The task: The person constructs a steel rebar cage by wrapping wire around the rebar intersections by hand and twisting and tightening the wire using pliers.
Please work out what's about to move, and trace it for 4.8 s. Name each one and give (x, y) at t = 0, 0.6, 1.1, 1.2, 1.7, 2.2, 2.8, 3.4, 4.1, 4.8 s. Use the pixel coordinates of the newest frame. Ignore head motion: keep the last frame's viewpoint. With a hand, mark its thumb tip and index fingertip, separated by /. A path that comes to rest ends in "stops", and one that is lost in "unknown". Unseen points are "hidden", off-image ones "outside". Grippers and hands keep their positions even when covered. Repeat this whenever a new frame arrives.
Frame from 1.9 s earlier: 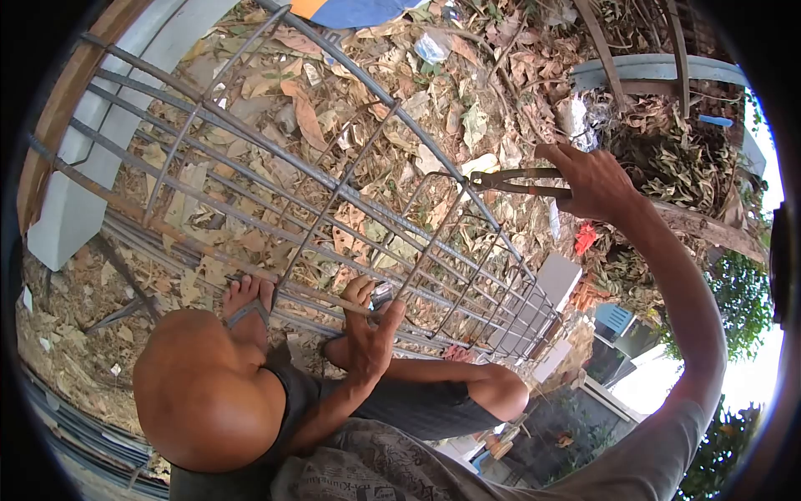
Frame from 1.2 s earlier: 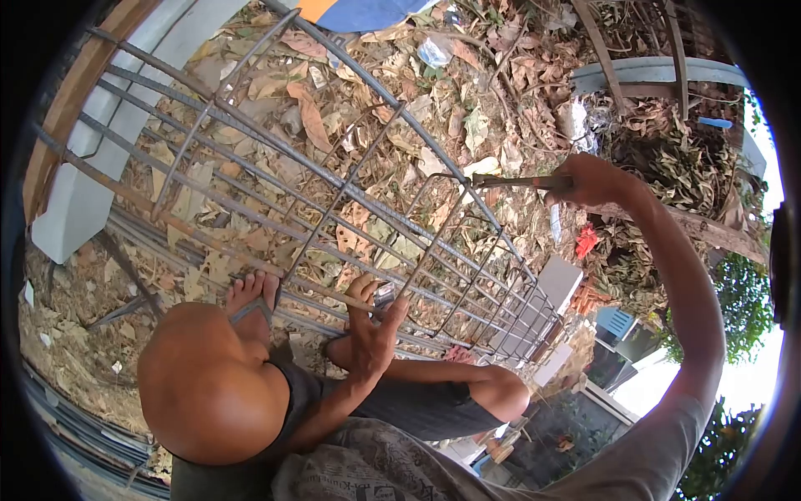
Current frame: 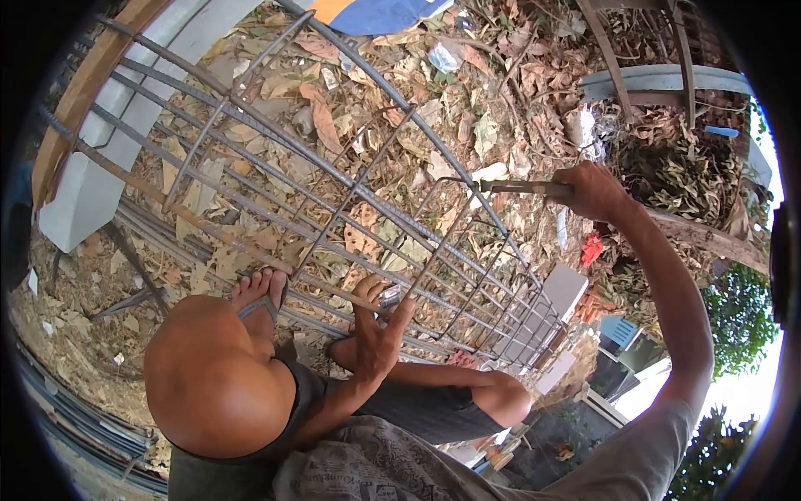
steel pincer pliers: (526, 188) (527, 198) (528, 188) (526, 182) (532, 199) (548, 312) (479, 371) (524, 312) (545, 259) (485, 354)
thin tie wire: hidden hidden hidden hidden hidden hidden (495, 371) (610, 290) (582, 283) (518, 365)
left hand: (406, 304)/(380, 279) (405, 303)/(379, 278) (407, 305)/(381, 280) (408, 305)/(381, 281) (405, 305)/(378, 280) (384, 314)/(359, 301) (494, 394)/(478, 377) (631, 309)/(603, 272) (592, 310)/(569, 260) (516, 379)/(512, 356)
right hand: (554, 200)/(559, 187) (570, 231)/(567, 211) (569, 200)/(561, 170) (565, 196)/(555, 169) (546, 239)/(555, 218) (536, 365)/(542, 344) (487, 413)/(487, 397) (523, 350)/(527, 322) (540, 294)/(550, 269) (497, 357)/(497, 349)

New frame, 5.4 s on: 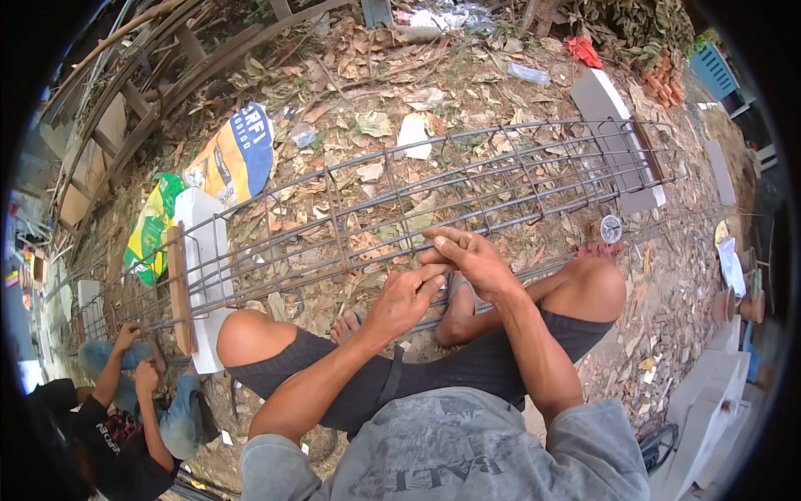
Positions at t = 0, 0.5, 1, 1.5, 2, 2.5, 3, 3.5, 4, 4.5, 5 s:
thin tie wire: (436, 261) (412, 243) (405, 248) (384, 257) (374, 262) (356, 261) (349, 259) (355, 271) (355, 271) (358, 278) (343, 283)
left hand: (442, 282)/(441, 270) (403, 240)/(401, 233) (388, 234)/(395, 235) (362, 244)/(379, 250) (350, 272)/(340, 268) (354, 270)/(345, 278) (356, 270)/(355, 269) (356, 267)/(350, 276) (356, 266)/(352, 270) (355, 270)/(344, 274) (356, 270)/(345, 267)
right hand: (439, 240)/(426, 239) (431, 245)/(418, 241) (415, 261)/(411, 250) (402, 266)/(393, 255) (406, 259)/(402, 250) (363, 247)/(368, 245) (349, 255)/(358, 245) (359, 275)/(359, 275) (357, 274)/(362, 284) (367, 303)/(370, 285) (342, 310)/(339, 287)

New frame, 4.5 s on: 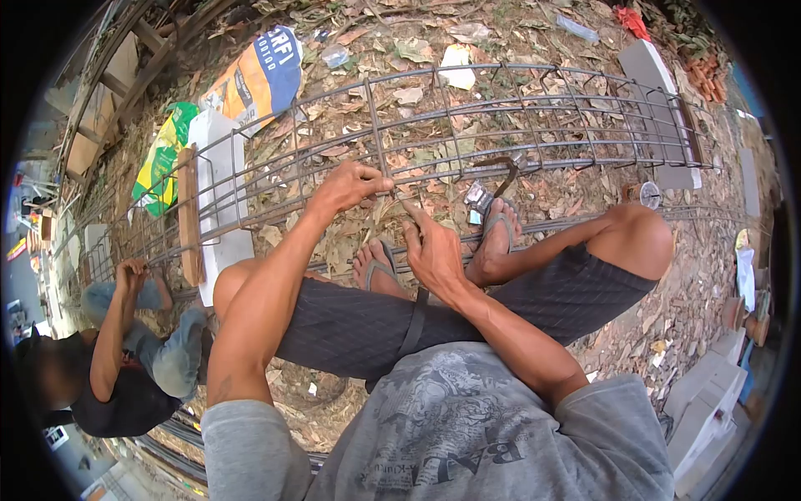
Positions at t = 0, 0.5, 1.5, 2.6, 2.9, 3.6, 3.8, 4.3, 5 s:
thin tie wire: (397, 195) (376, 202) (377, 200) (390, 174) (380, 178) (390, 186) (389, 190) (392, 192) (398, 192)
right hand: (407, 223)/(411, 204) (372, 234)/(370, 208) (374, 223)/(370, 195) (387, 170)/(390, 167) (353, 163)/(369, 156) (397, 189)/(404, 170) (401, 205)/(397, 189) (397, 202)/(396, 199) (407, 199)/(406, 198)

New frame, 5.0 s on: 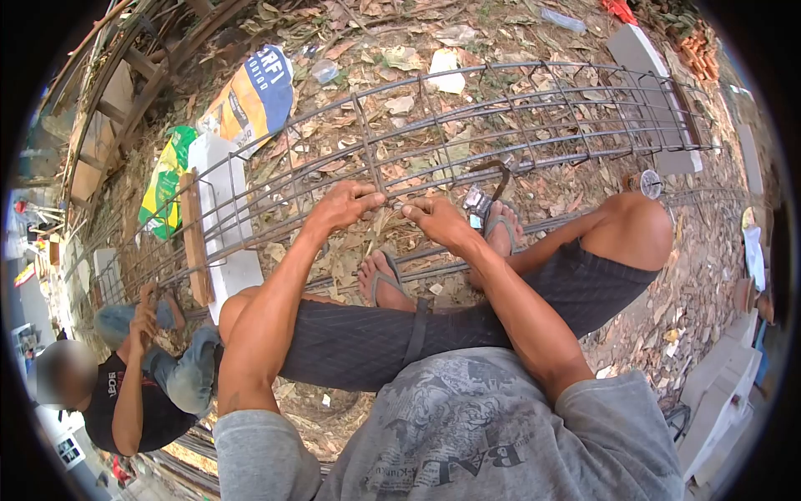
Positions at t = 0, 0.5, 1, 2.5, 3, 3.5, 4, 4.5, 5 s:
steel pincer pliers: (498, 173) (510, 169) (578, 142) (430, 248) (430, 249) (426, 249) (426, 249) (424, 251) (417, 255)
right hand: (402, 210)/(402, 209) (501, 160)/(522, 144) (553, 120)/(537, 107) (413, 260)/(413, 247) (415, 255)/(418, 255) (411, 247)/(412, 256) (415, 261)/(416, 246) (428, 249)/(422, 277) (424, 244)/(403, 255)

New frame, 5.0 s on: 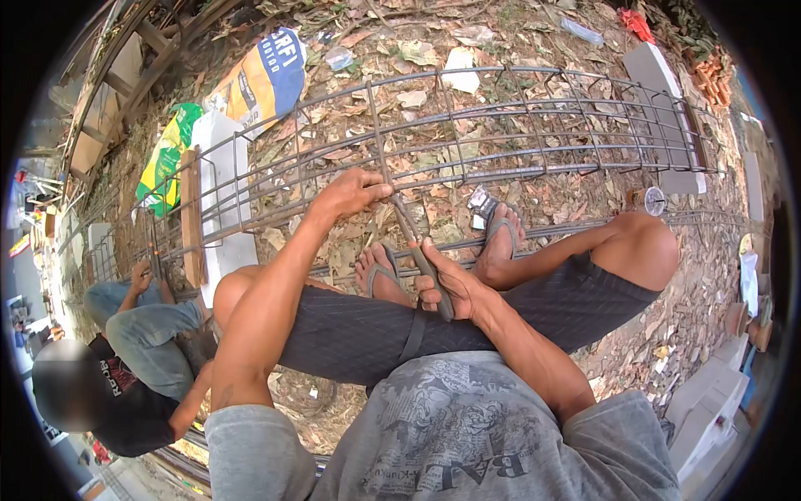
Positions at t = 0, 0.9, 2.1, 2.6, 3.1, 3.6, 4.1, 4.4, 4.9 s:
steel pincer pliers: (419, 250) (424, 251) (425, 246) (431, 226) (437, 233) (441, 207) (487, 204) (552, 159) (562, 155)
thin tie wire: (392, 192) (392, 193) (394, 191) (393, 186) (390, 183) (427, 182) (456, 181) (435, 173) (394, 149)
left hand: (394, 190)/(388, 195) (392, 189)/(384, 195) (393, 191)/(389, 190) (393, 193)/(390, 195) (379, 184)/(366, 188) (447, 190)/(448, 201) (451, 195)/(451, 195) (432, 167)/(431, 183) (386, 137)/(388, 159)
right hand: (430, 240)/(406, 250) (441, 240)/(416, 269) (417, 278)/(420, 251) (437, 250)/(444, 229) (435, 250)/(431, 250) (447, 229)/(444, 217) (498, 186)/(482, 182) (581, 140)/(568, 124) (577, 135)/(569, 122)

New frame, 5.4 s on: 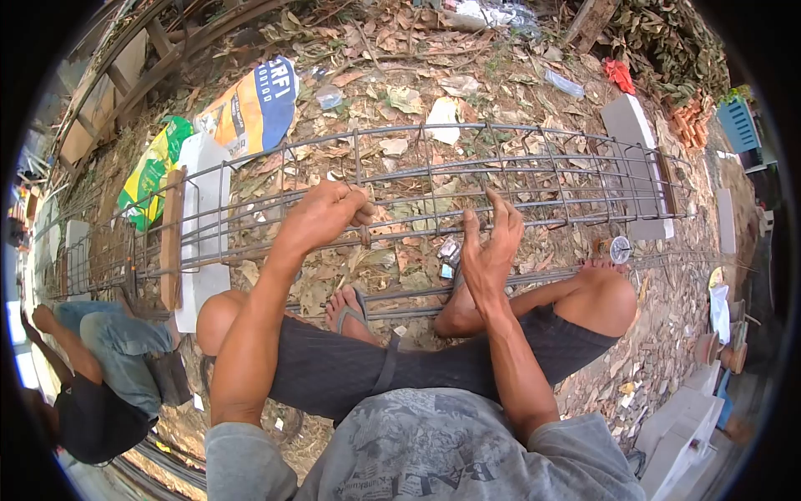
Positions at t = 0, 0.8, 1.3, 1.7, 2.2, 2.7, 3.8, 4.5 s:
steel pincer pliers: (501, 227) (452, 242) (452, 242) (452, 242) (452, 242) (452, 242) (452, 242) hidden
thin tie wire: (374, 208) (392, 227) (407, 214) (415, 223) (383, 180) (360, 173) (365, 180) (352, 182)
left hand: (367, 193)/(367, 212) (382, 201)/(384, 221) (379, 205)/(384, 202) (400, 235)/(402, 230) (361, 185)/(362, 169) (353, 179)/(356, 176) (372, 169)/(360, 186) (364, 178)/(352, 186)
right hand: (470, 215)/(486, 196) (416, 282)/(420, 261) (457, 236)/(452, 217) (444, 239)/(432, 219) (414, 189)/(400, 181) (372, 165)/(371, 165) (369, 189)/(369, 176) (352, 178)/(362, 174)

